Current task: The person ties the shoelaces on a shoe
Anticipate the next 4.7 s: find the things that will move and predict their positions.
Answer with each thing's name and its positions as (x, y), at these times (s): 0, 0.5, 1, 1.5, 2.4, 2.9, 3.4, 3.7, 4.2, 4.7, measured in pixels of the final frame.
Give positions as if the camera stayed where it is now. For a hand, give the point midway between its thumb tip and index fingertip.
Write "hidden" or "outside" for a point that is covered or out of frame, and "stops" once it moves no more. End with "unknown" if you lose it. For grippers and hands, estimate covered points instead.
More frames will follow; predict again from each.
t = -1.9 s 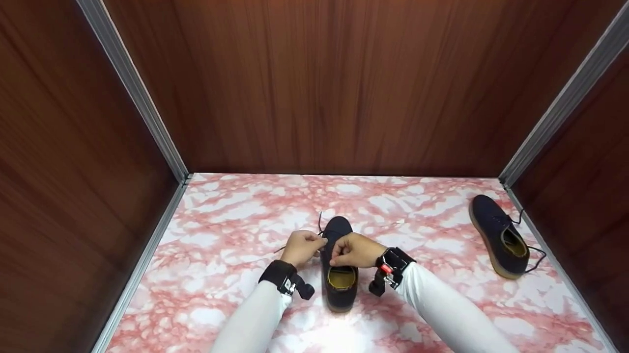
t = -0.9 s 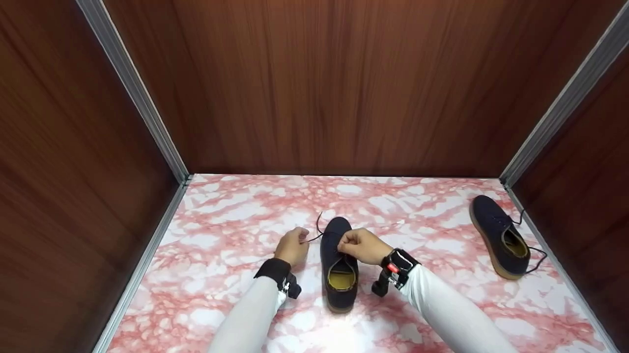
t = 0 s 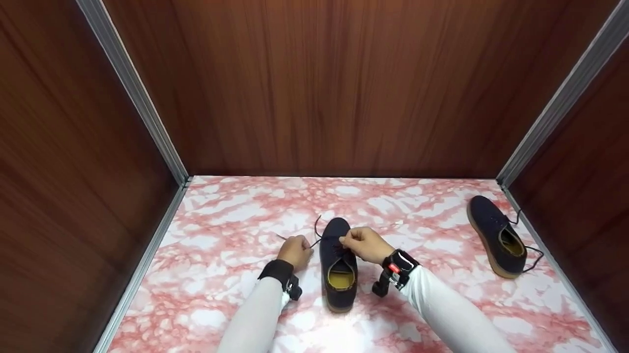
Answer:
left hand: (315, 248) (311, 248) (314, 243) (323, 239) (340, 258) (330, 235) (339, 230) (342, 231) (342, 234) (336, 235)

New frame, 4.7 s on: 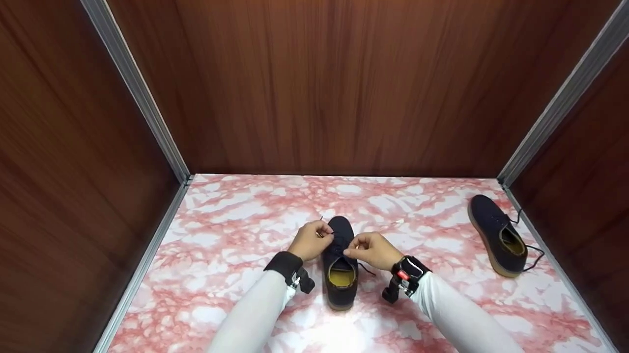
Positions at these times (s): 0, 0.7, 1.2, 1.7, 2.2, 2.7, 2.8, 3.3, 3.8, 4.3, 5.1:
left hand: (337, 233) (334, 236) (335, 241) (337, 247) (339, 243) (337, 241) (337, 241) (337, 242) (337, 248) stops

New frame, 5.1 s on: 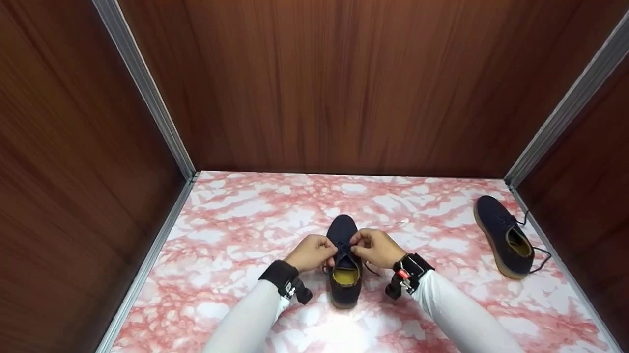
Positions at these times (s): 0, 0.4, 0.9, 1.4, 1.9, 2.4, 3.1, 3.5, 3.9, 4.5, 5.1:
left hand: (341, 249) (341, 251) (341, 248) (344, 245) (339, 245) (339, 245) (342, 247) (334, 242) (322, 242) (318, 246) (324, 248)
right hand: (357, 245) (354, 244) (354, 245) (353, 245) (358, 247) (355, 257) (356, 249) (364, 238) (373, 235) (379, 244) (381, 243)

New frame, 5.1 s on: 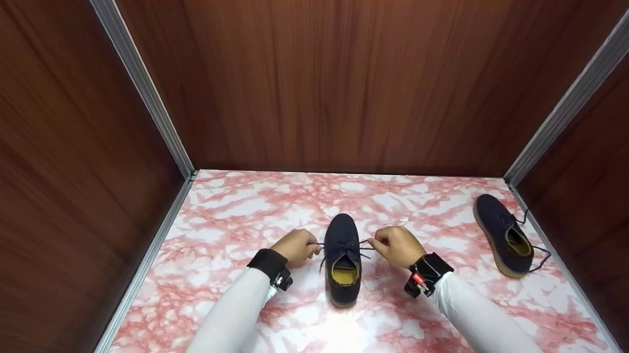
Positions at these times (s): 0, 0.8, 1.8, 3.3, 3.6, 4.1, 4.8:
left hand: (324, 248) (321, 245) (315, 256) (320, 253) (314, 244) (318, 260) (337, 255)
right hand: (380, 242) (385, 243) (391, 249) (388, 251) (391, 250) (387, 257) (355, 259)

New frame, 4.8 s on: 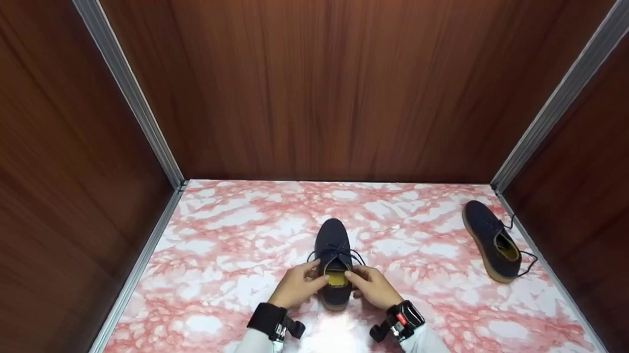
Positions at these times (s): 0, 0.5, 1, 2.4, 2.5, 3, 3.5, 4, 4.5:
navy shoe with yellow lining: (334, 264) (313, 236) (305, 229) (298, 219) stops
left hand: (330, 264) (309, 239) (299, 230) (293, 236) (296, 238) (309, 255) (311, 260) unknown
right hand: (348, 268) (326, 240) (325, 235) (336, 235) (343, 234) (407, 221) (471, 225) (493, 235) (494, 243)

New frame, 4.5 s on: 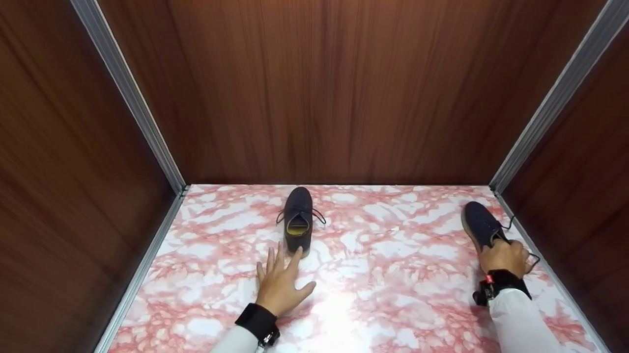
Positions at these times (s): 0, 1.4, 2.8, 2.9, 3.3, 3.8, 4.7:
navy shoe with yellow lining: (492, 240) (388, 249) (343, 274) stops
left hand: (313, 262) (360, 241) (336, 261) (337, 262) (341, 253) (347, 253) (332, 254)
right hand: (493, 244) (404, 256) (353, 288) (354, 286) (364, 280) (363, 277) (369, 272)

